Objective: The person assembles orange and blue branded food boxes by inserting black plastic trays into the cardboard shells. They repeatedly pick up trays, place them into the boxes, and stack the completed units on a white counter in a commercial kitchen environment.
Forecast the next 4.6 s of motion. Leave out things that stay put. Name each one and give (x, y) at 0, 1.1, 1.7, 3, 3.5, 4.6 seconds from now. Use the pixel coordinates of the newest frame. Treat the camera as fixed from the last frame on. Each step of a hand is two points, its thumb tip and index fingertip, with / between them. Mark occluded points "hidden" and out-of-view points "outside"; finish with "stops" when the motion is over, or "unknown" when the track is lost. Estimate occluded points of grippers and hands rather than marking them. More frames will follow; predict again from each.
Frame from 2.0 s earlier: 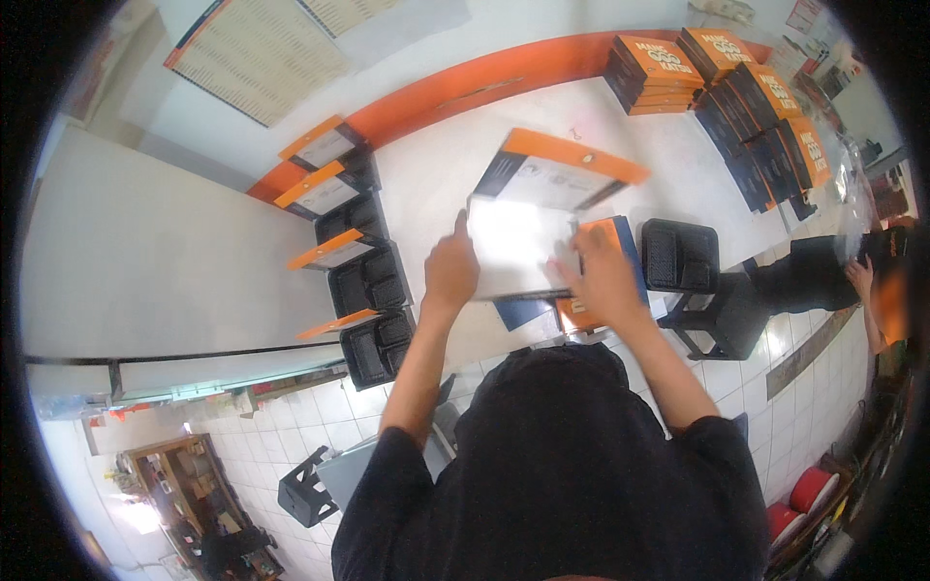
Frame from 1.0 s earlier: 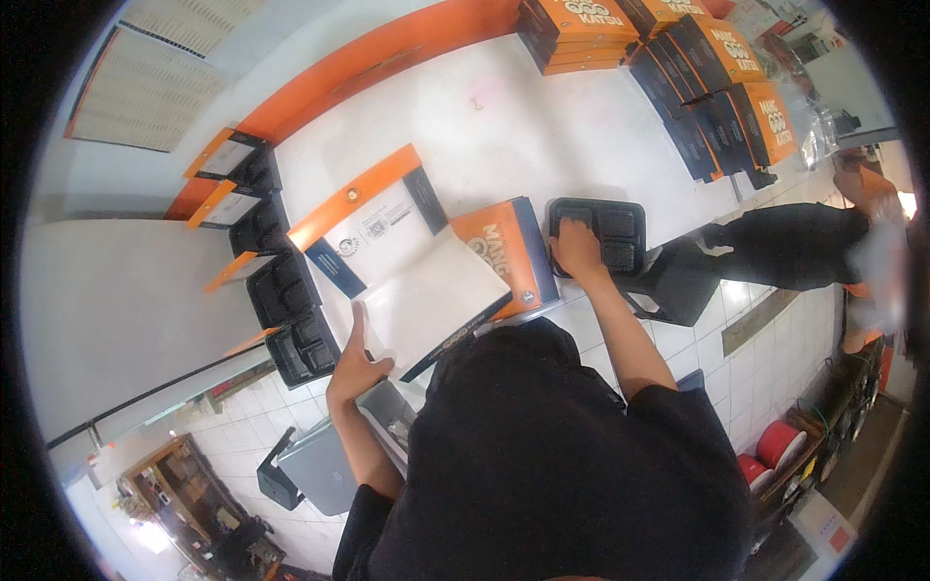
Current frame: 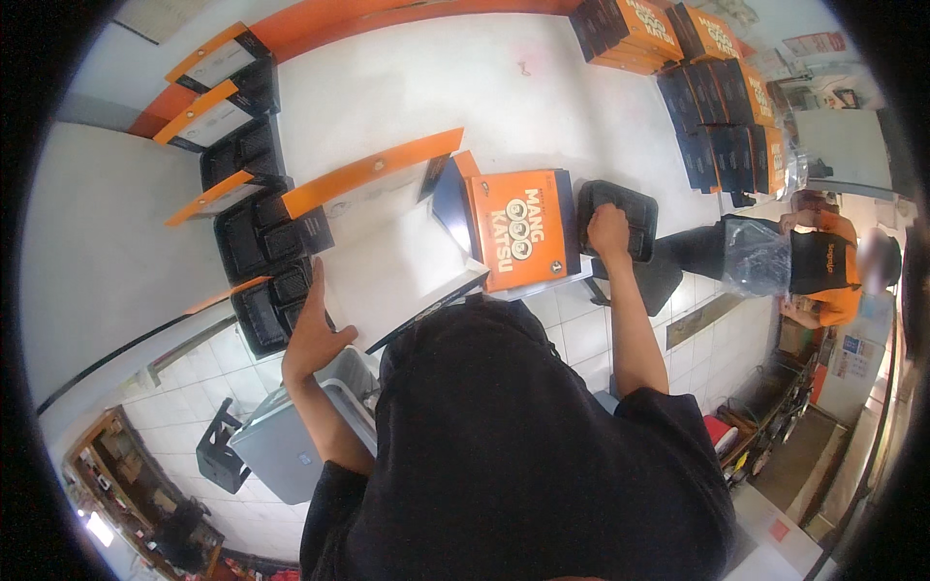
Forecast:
orange and blue cardboard food box: (385, 247) (395, 123) (375, 115) (347, 95) (326, 60) (321, 52)
black plastic compartment tray: (620, 219) (403, 146) (379, 127) (351, 110) (328, 77) (327, 70)
orange and blue cardboard food box: (452, 203) (452, 203) (452, 203) (452, 203) (452, 203) (427, 206)
left hand: (349, 330)/(316, 261) (383, 207)/(349, 159) (355, 197)/(341, 169) (354, 161)/(344, 143) (343, 126)/(327, 105) (461, 235)/(451, 198)
right hand: (595, 213)/(599, 217) (376, 187)/(385, 176) (373, 186)/(351, 159) (428, 130)/(432, 124) (403, 94)/(401, 86) (571, 235)/(589, 222)

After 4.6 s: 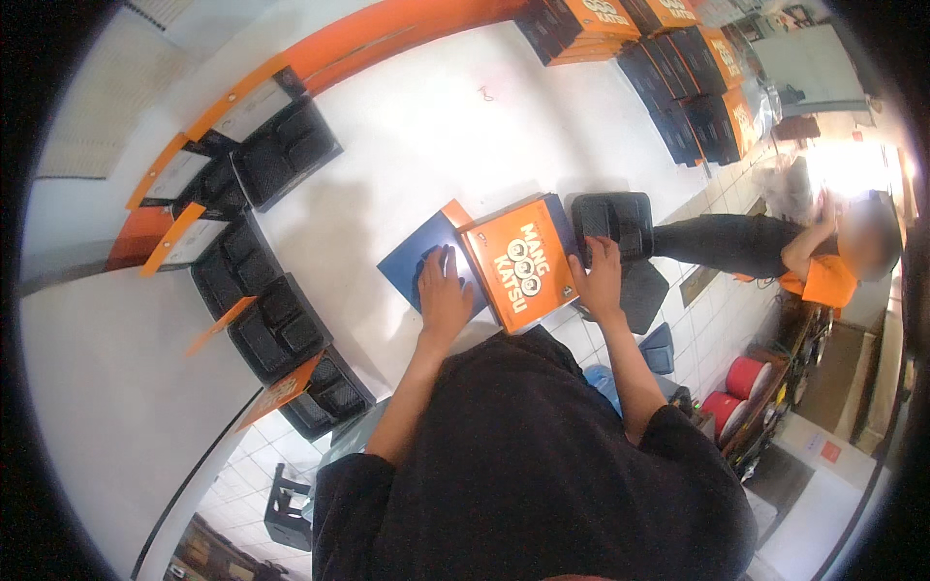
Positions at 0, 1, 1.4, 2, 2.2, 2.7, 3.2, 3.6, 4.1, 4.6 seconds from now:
orange and blue cardboard food box: (429, 266) (439, 277) (439, 277) (439, 277) (439, 277) (439, 277) (439, 277) (437, 275) (437, 272) (391, 282)
left hand: (469, 284)/(450, 250) (558, 272)/(553, 244) (582, 240)/(571, 225) (578, 220)/(569, 212) (579, 221)/(575, 215) (576, 221)/(574, 217) (633, 241)/(630, 227) (428, 258)/(386, 252) (425, 263)/(385, 251) (375, 310)/(365, 296)
right hand: (573, 256)/(587, 238) (587, 259)/(587, 264) (637, 233)/(648, 223) (634, 239)/(638, 231) (633, 237)/(639, 232) (635, 236)/(640, 229) (636, 218)/(634, 215) (610, 227)/(613, 228) (582, 229)/(588, 229) (565, 241)/(577, 222)

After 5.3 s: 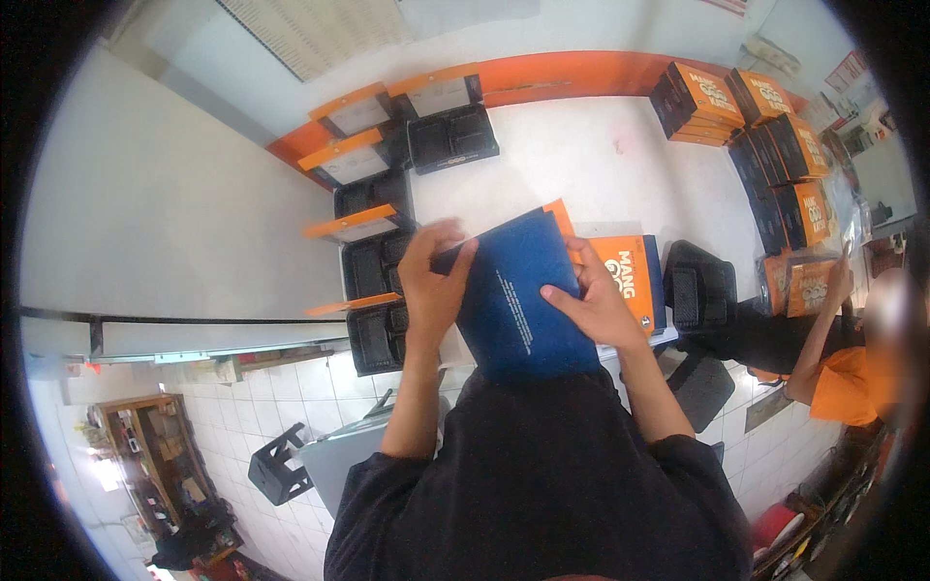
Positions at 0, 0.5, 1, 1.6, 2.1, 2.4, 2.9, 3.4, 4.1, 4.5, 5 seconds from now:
orange and blue cardboard food box: (523, 295) (518, 285) (521, 271) (514, 274) (539, 263) (527, 259) (529, 233) (497, 245) (482, 217) (462, 189) (456, 168)
black plastic compartment tray: (702, 288) (702, 288) (702, 288) (702, 288) (701, 290) (703, 282) (502, 270) (503, 261) (485, 230) (466, 202) (461, 186)
left hand: (470, 246)/(460, 229) (480, 296)/(471, 267) (449, 304)/(460, 273) (468, 330)/(459, 284) (481, 330)/(473, 273) (480, 314)/(462, 259) (483, 309)/(475, 269) (457, 299)/(454, 272) (484, 286)/(475, 263) (467, 244)/(461, 227) (453, 223)/(453, 208)
right hand: (550, 281)/(553, 242) (501, 326)/(483, 304) (563, 309)/(571, 301) (594, 311)/(587, 283) (691, 287)/(699, 284) (700, 276)/(705, 271) (503, 263)/(505, 258) (501, 259)/(509, 261) (521, 261)/(523, 249) (518, 244)/(517, 229) (658, 274)/(662, 264)

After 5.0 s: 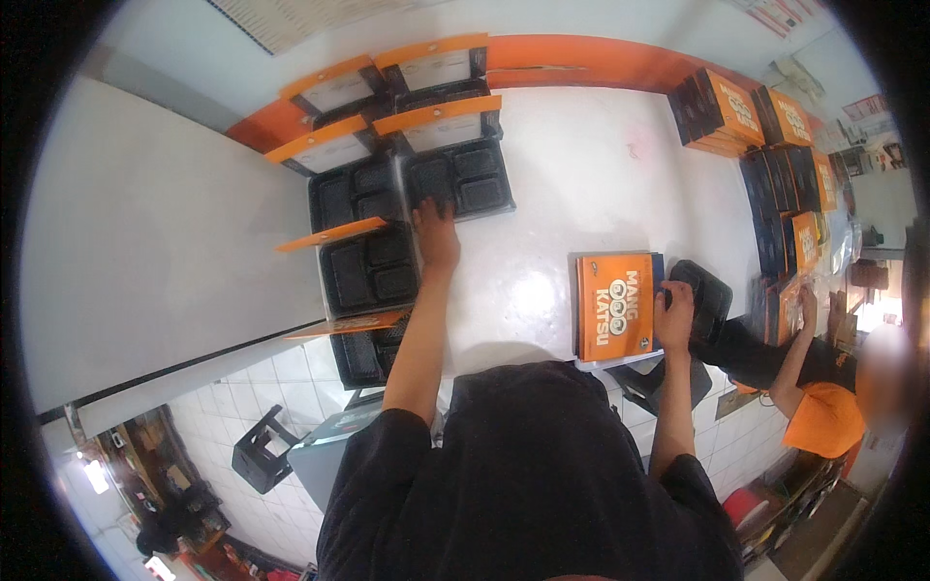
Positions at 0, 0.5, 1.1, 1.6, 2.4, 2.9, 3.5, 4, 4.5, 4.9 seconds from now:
orange and blue cardboard food box: (619, 305) (619, 305) (619, 305) (619, 305) (622, 304) (643, 314) (489, 307) (464, 270) (525, 302) (495, 276)
black plastic compartment tray: (702, 301) (696, 299) (697, 300) (697, 300) (710, 304) (713, 325) stops
left hand: (445, 219)/(445, 201) (490, 298)/(484, 269) (545, 315)/(543, 291) (545, 333)/(544, 311) (604, 320)/(586, 298) (622, 355)/(637, 333) (530, 302)/(531, 276) (502, 276)/(484, 240) (478, 343)/(493, 304) (448, 354)/(412, 323)
right hand: (661, 294)/(667, 284) (664, 292)/(666, 298) (671, 283)/(673, 289) (670, 282)/(673, 288) (703, 299)/(709, 300) (710, 290)/(702, 266) (569, 330)/(571, 312) (515, 320)/(523, 298) (538, 314)/(551, 298) (594, 296)/(628, 267)

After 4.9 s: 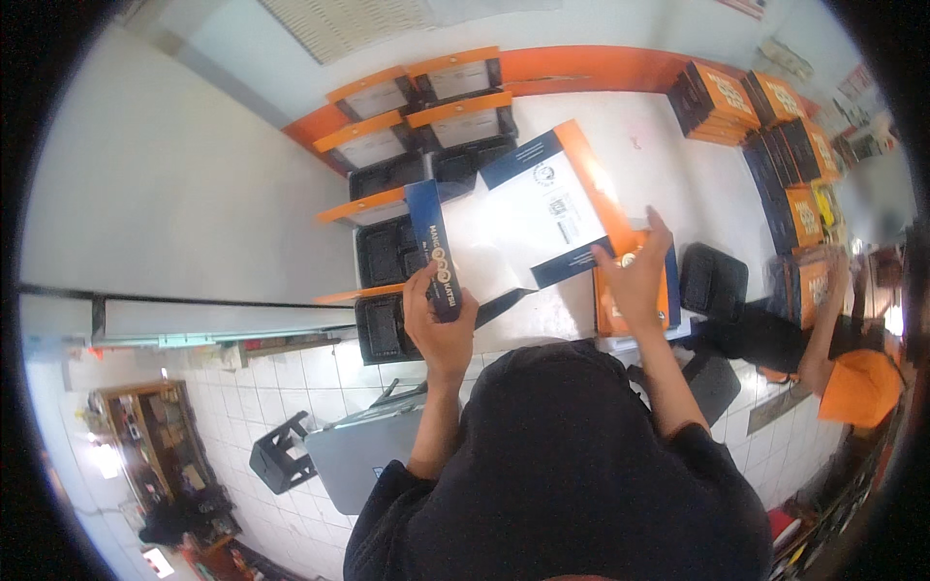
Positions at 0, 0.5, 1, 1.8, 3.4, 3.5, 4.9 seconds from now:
orange and blue cardboard food box: (509, 225) (537, 218) (542, 270) (517, 262) (529, 251) (525, 251) (507, 240)
black plastic compartment tray: (713, 282) (713, 282) (713, 282) (719, 280) (529, 259) (525, 258) (512, 249)
left hand: (467, 294)/(435, 261) (466, 225)/(460, 201) (476, 294)/(484, 266) (457, 309)/(458, 266) (497, 308)/(485, 280) (496, 308)/(484, 281) (481, 301)/(479, 286)
right hand: (601, 249)/(629, 221) (627, 201)/(628, 188) (606, 284)/(604, 256) (681, 276)/(683, 281) (495, 286)/(498, 267) (496, 288)/(496, 268) (565, 273)/(565, 263)

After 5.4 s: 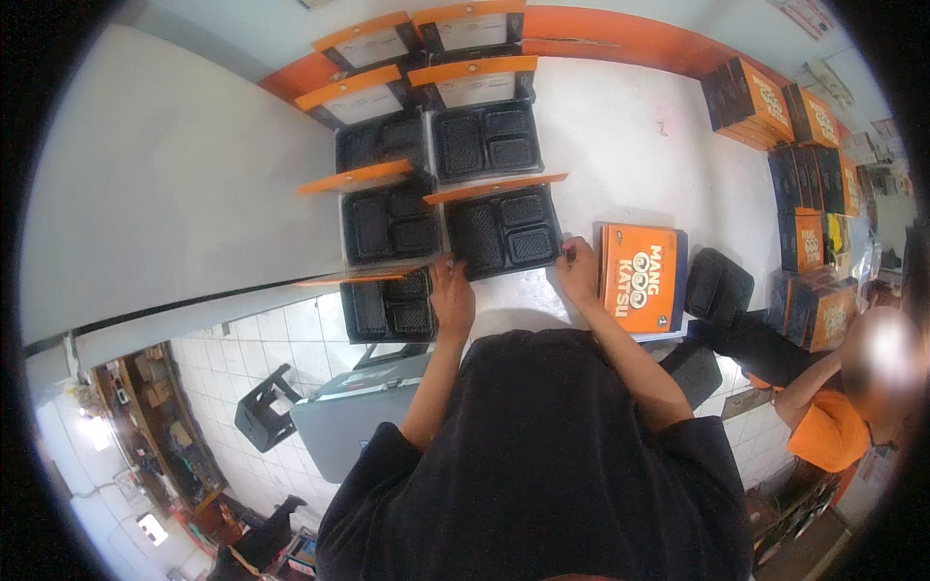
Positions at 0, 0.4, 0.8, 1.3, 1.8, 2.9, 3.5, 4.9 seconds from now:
orange and blue cardboard food box: (501, 221) (493, 210) (492, 200) stops
black plastic compartment tray: (503, 232) (495, 223) (494, 215) stops
orange and blue cardboard food box: (642, 279) (642, 279) (642, 279) (642, 279) (642, 279) (642, 279) (642, 279) (566, 348)
left hand: (461, 276)/(462, 261) (526, 266)/(520, 234) (515, 258)/(513, 229) (363, 310)/(349, 303) (364, 307)/(352, 298) (496, 288)/(493, 265) (546, 298)/(552, 284) (519, 421)/(492, 366)
right hand: (563, 257)/(567, 246) (556, 256)/(558, 245) (552, 249)/(554, 237) (558, 244)/(559, 232) (553, 244)/(557, 231) (553, 252)/(560, 233) (619, 274)/(627, 254) (633, 338)/(624, 312)

